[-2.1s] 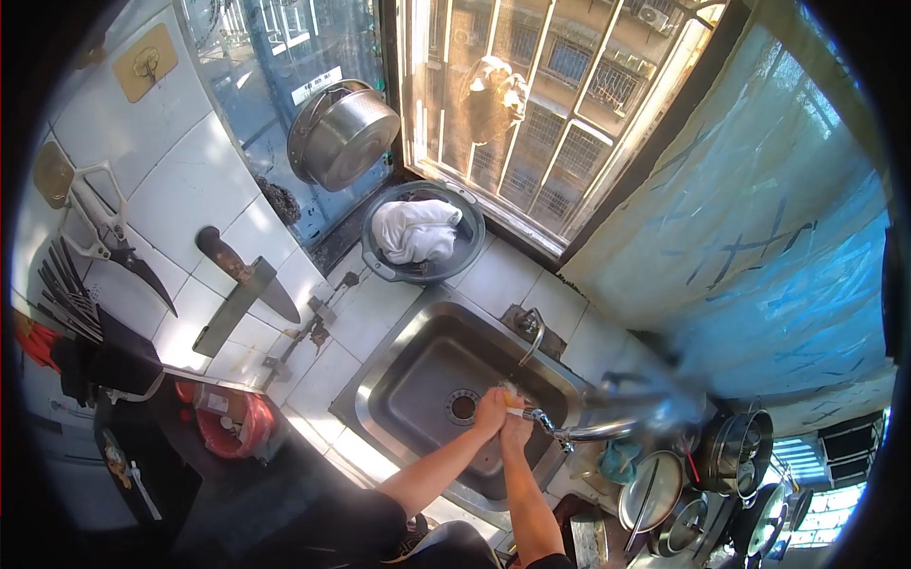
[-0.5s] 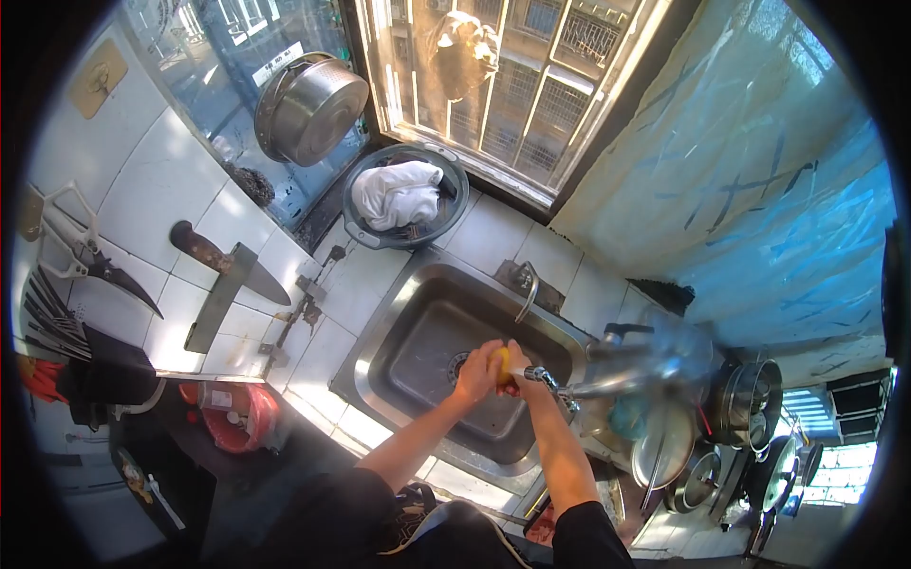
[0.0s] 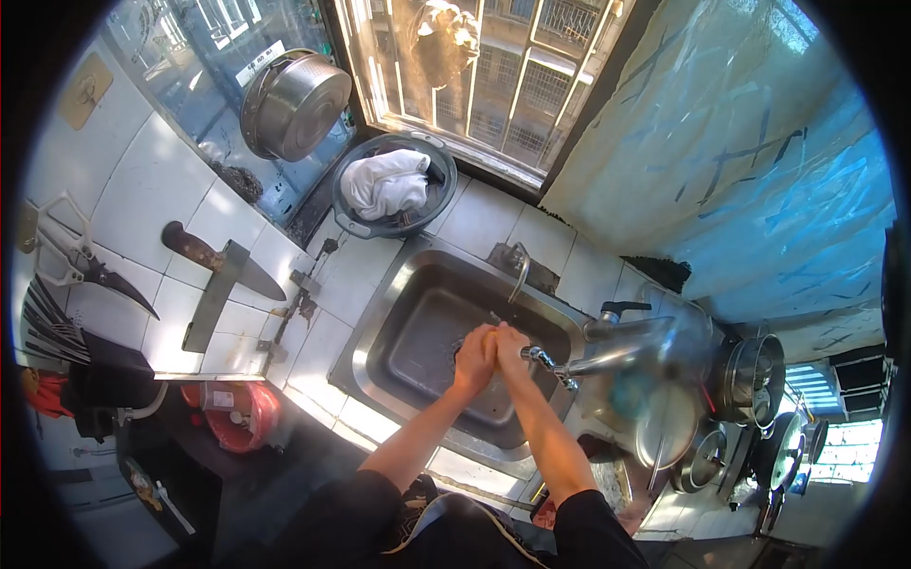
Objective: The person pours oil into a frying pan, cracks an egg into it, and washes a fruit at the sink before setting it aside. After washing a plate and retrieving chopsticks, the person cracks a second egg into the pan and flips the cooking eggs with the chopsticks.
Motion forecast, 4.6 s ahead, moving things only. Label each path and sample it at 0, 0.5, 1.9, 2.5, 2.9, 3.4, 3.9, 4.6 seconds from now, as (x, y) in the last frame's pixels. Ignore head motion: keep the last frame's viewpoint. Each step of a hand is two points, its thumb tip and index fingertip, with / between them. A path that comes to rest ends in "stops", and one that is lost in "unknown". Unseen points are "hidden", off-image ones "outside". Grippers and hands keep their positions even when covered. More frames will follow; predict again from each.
yellow fruit: (506, 349) (511, 351) (424, 450) (417, 506) (489, 552) (558, 567) outside outside
green glass bowl: hidden hidden (760, 369) (760, 369) (760, 369) (760, 369) (762, 368) (819, 414)
left hand: (493, 335)/(491, 328) (519, 351)/(521, 345) (417, 466)/(416, 433) (419, 511)/(411, 501) (502, 554)/(475, 547) outside/(550, 567) outside outside
right hand: (493, 335)/(495, 330) (525, 324)/(514, 323) (554, 556)/(545, 532) (549, 510)/(553, 494) (759, 415)/(769, 410) (749, 409)/(769, 390) (751, 358)/(756, 354) (815, 424)/(824, 418)

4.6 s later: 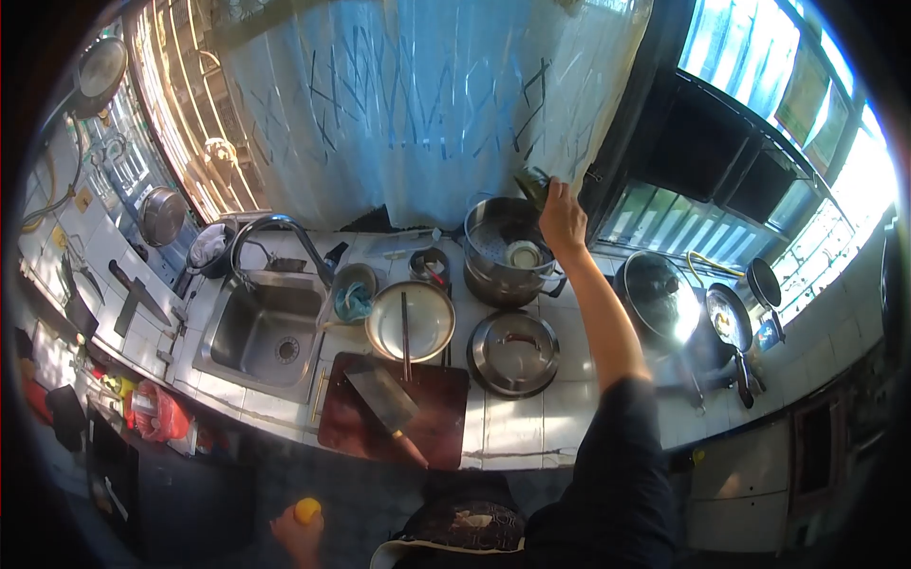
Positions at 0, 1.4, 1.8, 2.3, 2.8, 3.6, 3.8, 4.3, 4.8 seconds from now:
yellow fruit: (307, 511) (648, 518) (709, 526) (772, 506) (826, 513) (842, 480) (841, 481) hidden hidden
green glass bowl: (535, 186) (665, 523) (719, 528) (777, 509) hidden (843, 479) (843, 479) hidden hidden
left hand: (317, 516)/(297, 509) (669, 507)/(663, 494) (734, 523)/(733, 515) (790, 494)/(789, 494) unknown
right hand: (553, 200)/(557, 185) (683, 538)/(683, 528) (718, 545)/(716, 543) (783, 521)/(778, 522) unknown

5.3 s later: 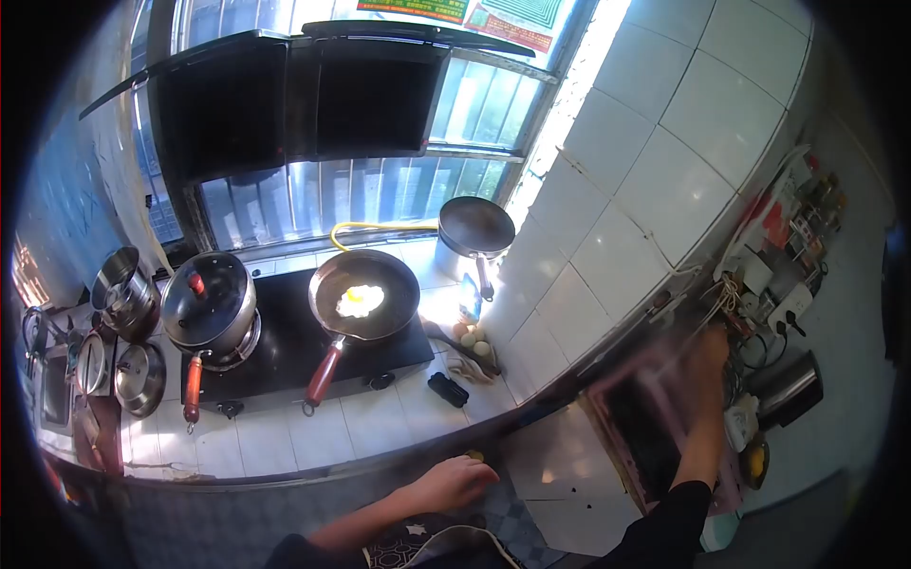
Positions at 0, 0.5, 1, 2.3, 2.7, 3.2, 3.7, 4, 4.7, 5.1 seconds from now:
small pale oval plate: (687, 362) (667, 377) (422, 442) (274, 473) (222, 491) (116, 504) hidden hidden (47, 377) (54, 386)
left hand: (485, 485)/(495, 480) (508, 457)/(523, 457) (412, 456)/(425, 446) (269, 480)/(277, 469) (217, 513)/(222, 504) (112, 509)/(116, 499) unknown
right hand: (705, 336)/(707, 335) (666, 396)/(670, 387) (435, 477)/(434, 468) (372, 408)/(388, 418) (296, 499)/(308, 498) (165, 524)/(170, 522) (72, 448)/(76, 451) (53, 345)/(56, 347) (68, 318)/(72, 317) (49, 379)/(54, 370)

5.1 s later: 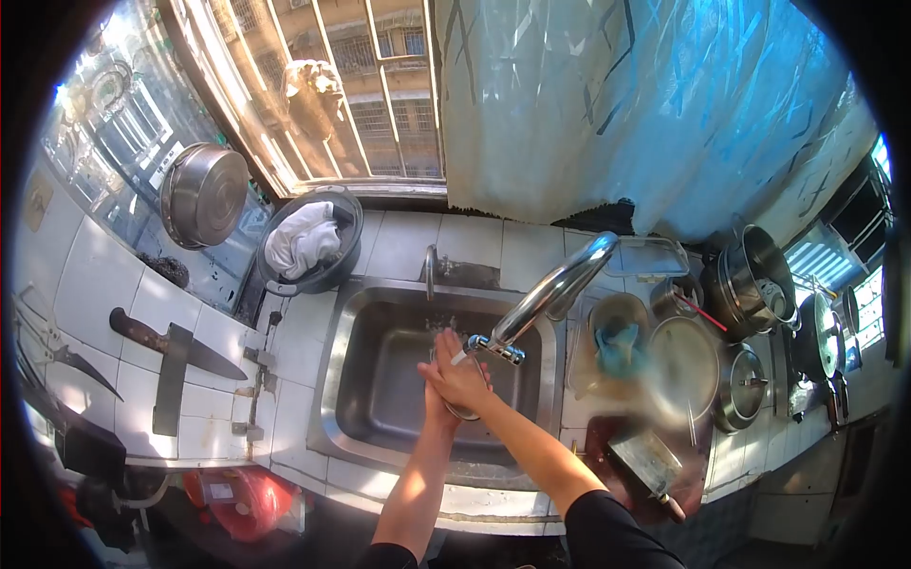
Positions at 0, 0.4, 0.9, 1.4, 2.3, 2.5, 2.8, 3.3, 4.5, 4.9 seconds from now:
small pale oval plate: (461, 387) (444, 366) (440, 381) (442, 368) (448, 364) (424, 376) (373, 405) (380, 436) (376, 461) (376, 457)
black faucet lever: (569, 269) (563, 270) (563, 270) (563, 270) (602, 259) hidden hidden hidden hidden hidden
left hand: (426, 363)/(463, 350) (421, 361)/(458, 354) (412, 359)/(441, 342) (422, 358)/(448, 345) (431, 377)/(433, 368) (410, 385)/(412, 375) (360, 407)/(363, 411) (363, 433)/(368, 437) (358, 459)/(365, 461) (359, 458)/(360, 458)
right hand: (430, 369)/(441, 343) (421, 385)/(433, 359) (429, 357)/(436, 335) (436, 360)/(450, 332) (596, 271)/(597, 250) (580, 321)/(585, 292) (426, 408)/(409, 385) unknown

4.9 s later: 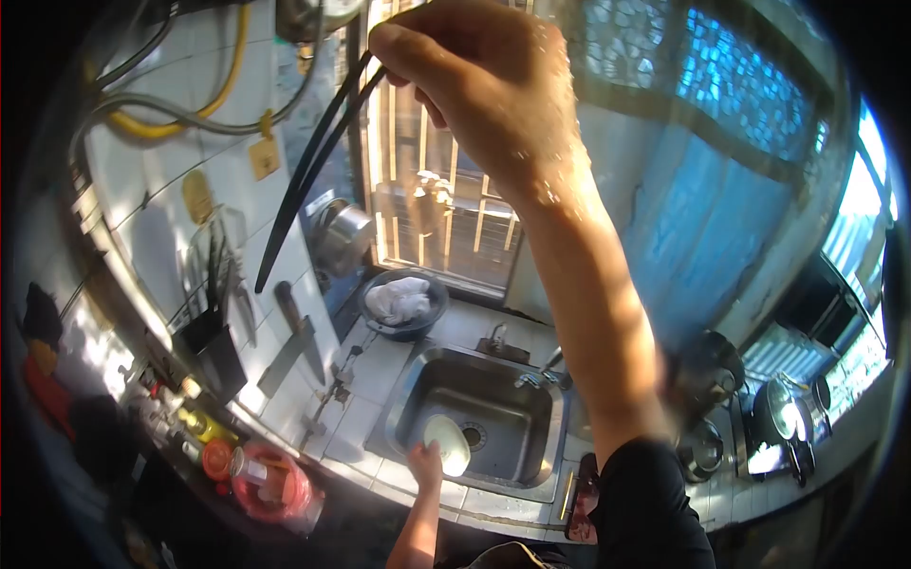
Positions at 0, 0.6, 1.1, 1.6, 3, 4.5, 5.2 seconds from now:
small pale oval plate: (446, 444) (629, 513) (757, 552) (788, 528) (822, 489) (754, 507) (742, 501)
pair of black chopsticks: (313, 164) outside outside hidden hidden (833, 454) (823, 434)
left hand: (434, 442)/(431, 445) (622, 518)/(625, 514) (756, 549)/(757, 547) (787, 527)/(788, 526) (819, 491)/(822, 487) (755, 508)/(750, 509) (744, 502)/(737, 505)
right hand: (385, 50)/(395, 60) (729, 541)/(728, 542) outside unknown

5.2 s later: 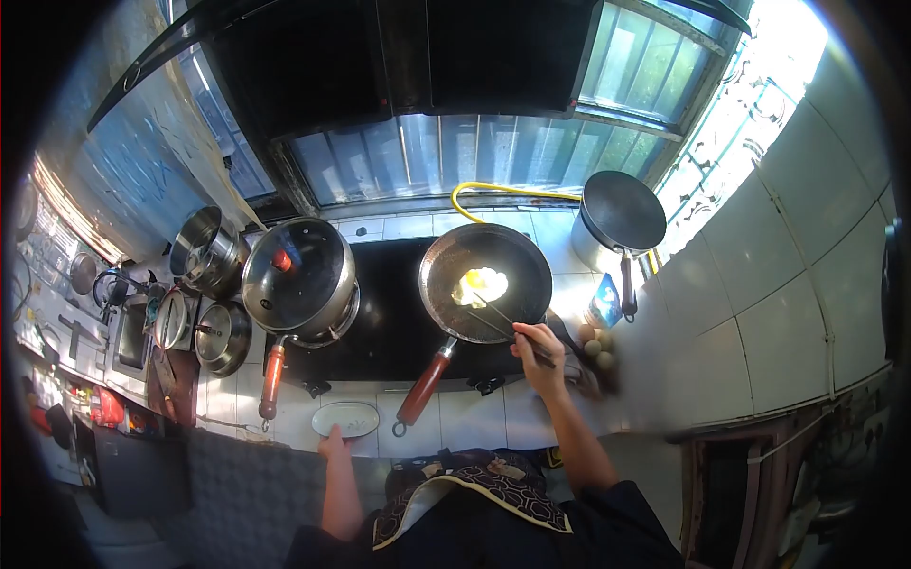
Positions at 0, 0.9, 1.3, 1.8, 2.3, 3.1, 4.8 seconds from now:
pair of black chopsticks: (510, 327) (535, 305) (559, 313) (539, 306) (540, 311) (540, 310) hidden
fried egg: (480, 287) (468, 286) (496, 295) (498, 294) (497, 295) (491, 296) (494, 287)
right hand: (521, 336)/(518, 328) (562, 306)/(551, 304) (582, 312)/(574, 312) (559, 306)/(557, 308) stops

